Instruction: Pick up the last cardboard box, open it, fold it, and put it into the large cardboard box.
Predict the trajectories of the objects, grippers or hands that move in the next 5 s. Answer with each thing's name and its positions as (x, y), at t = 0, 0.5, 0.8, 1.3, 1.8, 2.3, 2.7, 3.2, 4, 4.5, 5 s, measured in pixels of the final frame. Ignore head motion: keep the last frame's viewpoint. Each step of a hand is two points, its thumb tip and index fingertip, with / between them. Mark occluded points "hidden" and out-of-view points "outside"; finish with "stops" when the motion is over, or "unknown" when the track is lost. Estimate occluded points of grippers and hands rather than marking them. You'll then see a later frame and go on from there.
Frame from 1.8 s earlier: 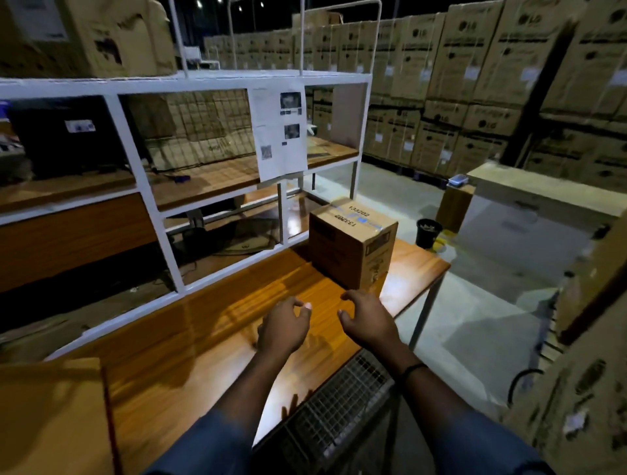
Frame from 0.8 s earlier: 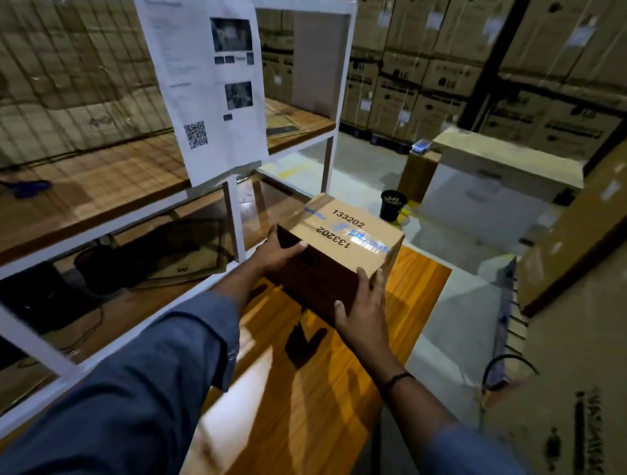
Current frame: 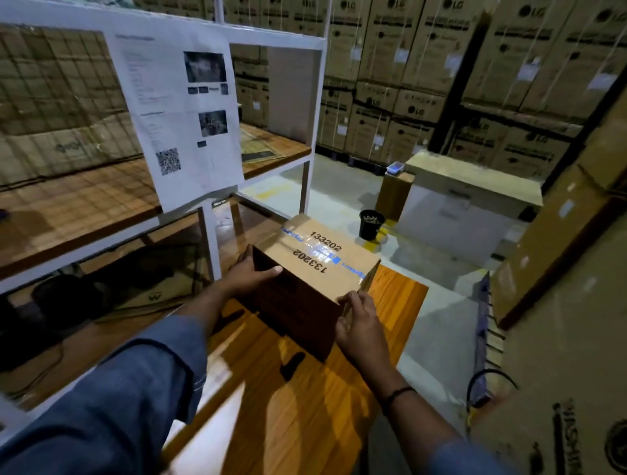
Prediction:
small Aveeno cardboard box: (313, 282) (268, 322) (212, 387) (203, 393) (212, 425) (218, 436) (216, 442) (212, 446) (203, 440) (205, 423) (201, 422)
left hand: (285, 268)/(257, 243) (232, 366)/(199, 326) outside/(104, 446) outside outside/(93, 449) outside outside outside/(97, 454) (164, 454)/(162, 417) (210, 440)/(187, 396) (210, 434)/(190, 397)
right hand: (341, 322)/(340, 302) (312, 352)/(328, 328) (279, 417)/(291, 377) (263, 440)/(289, 371) (268, 404)/(283, 365) (291, 403)/(287, 407) (313, 446)/(295, 417) (274, 409)/(294, 365) (222, 453)/(256, 375) (321, 391)/(336, 364) (286, 404)/(274, 409)

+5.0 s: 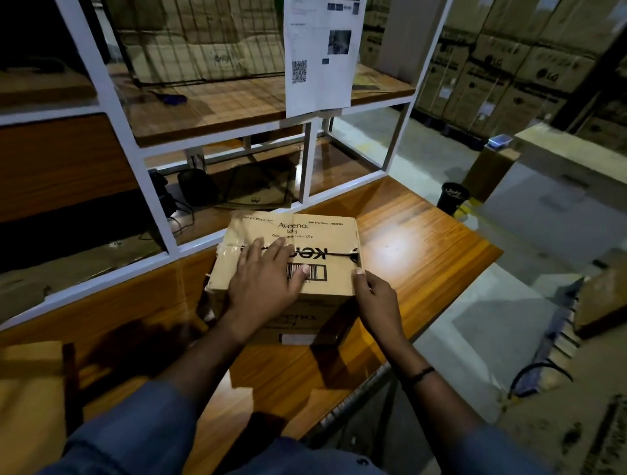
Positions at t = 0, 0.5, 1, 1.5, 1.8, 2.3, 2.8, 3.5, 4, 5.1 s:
small Aveeno cardboard box: (289, 276) (297, 267) (295, 268) (294, 267) (294, 268) (301, 263) (315, 262) (314, 264) (311, 259) (312, 253)
left hand: (305, 265)/(291, 246) (271, 239)/(261, 230) (284, 249)/(265, 237) (275, 232)/(260, 229) (268, 242)/(266, 264) (294, 290)/(290, 276) (296, 257)/(293, 223) (300, 238)/(268, 203) (266, 209)/(248, 166) (201, 277)/(219, 284)
right hand: (359, 269)/(347, 275) (367, 255)/(370, 248) (333, 239)/(338, 218) (321, 224)/(329, 213) (318, 263)/(324, 271) (311, 305)/(311, 280) (332, 295)/(334, 269) (330, 293)/(331, 276) (331, 295)/(333, 279) (414, 283)/(410, 272)

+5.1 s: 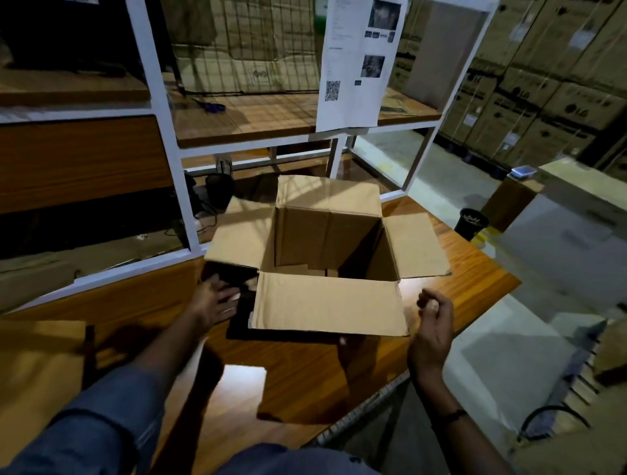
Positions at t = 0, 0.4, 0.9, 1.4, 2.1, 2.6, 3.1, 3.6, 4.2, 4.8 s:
small Aveeno cardboard box: (328, 262) (335, 261) (321, 272) (327, 295) hidden hidden hidden hidden hidden hidden
left hand: (221, 274)/(236, 283) (271, 293)/(270, 281) (292, 285)/(272, 216) (305, 339)/(296, 249) unknown
right hand: (428, 301)/(426, 290) (358, 324)/(374, 310) (350, 289)/(390, 230) (342, 335)/(378, 260) unknown

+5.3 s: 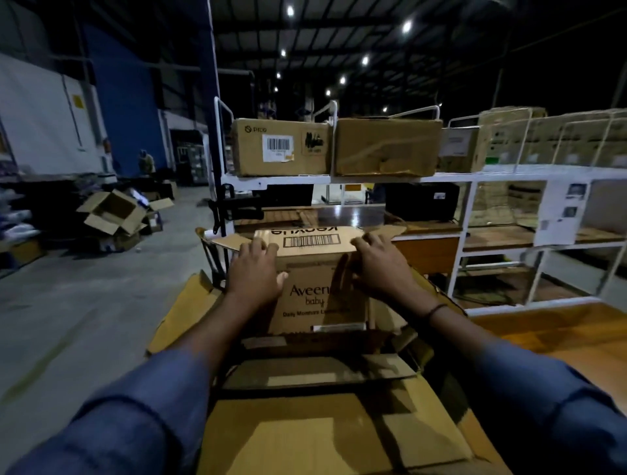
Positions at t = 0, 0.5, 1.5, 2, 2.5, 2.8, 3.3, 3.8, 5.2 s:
small Aveeno cardboard box: (312, 280) (303, 296) (317, 315) (310, 314) (310, 315) (309, 321) (308, 323) (307, 322) (323, 344)
left hand: (286, 273)/(271, 246) (282, 316)/(262, 283) (300, 355)/(280, 334) (293, 346)/(262, 319) (274, 328)/(267, 339) (290, 343)/(264, 331) (298, 347)/(274, 335) (303, 350)/(275, 339) outside
right hand: (348, 273)/(352, 242) (323, 319)/(333, 273) (342, 348)/(343, 333) (314, 334)/(330, 308) (323, 341)/(336, 344) (315, 351)/(337, 357) (319, 338)/(343, 339) (316, 337)/(343, 369) (393, 470)/(401, 429)

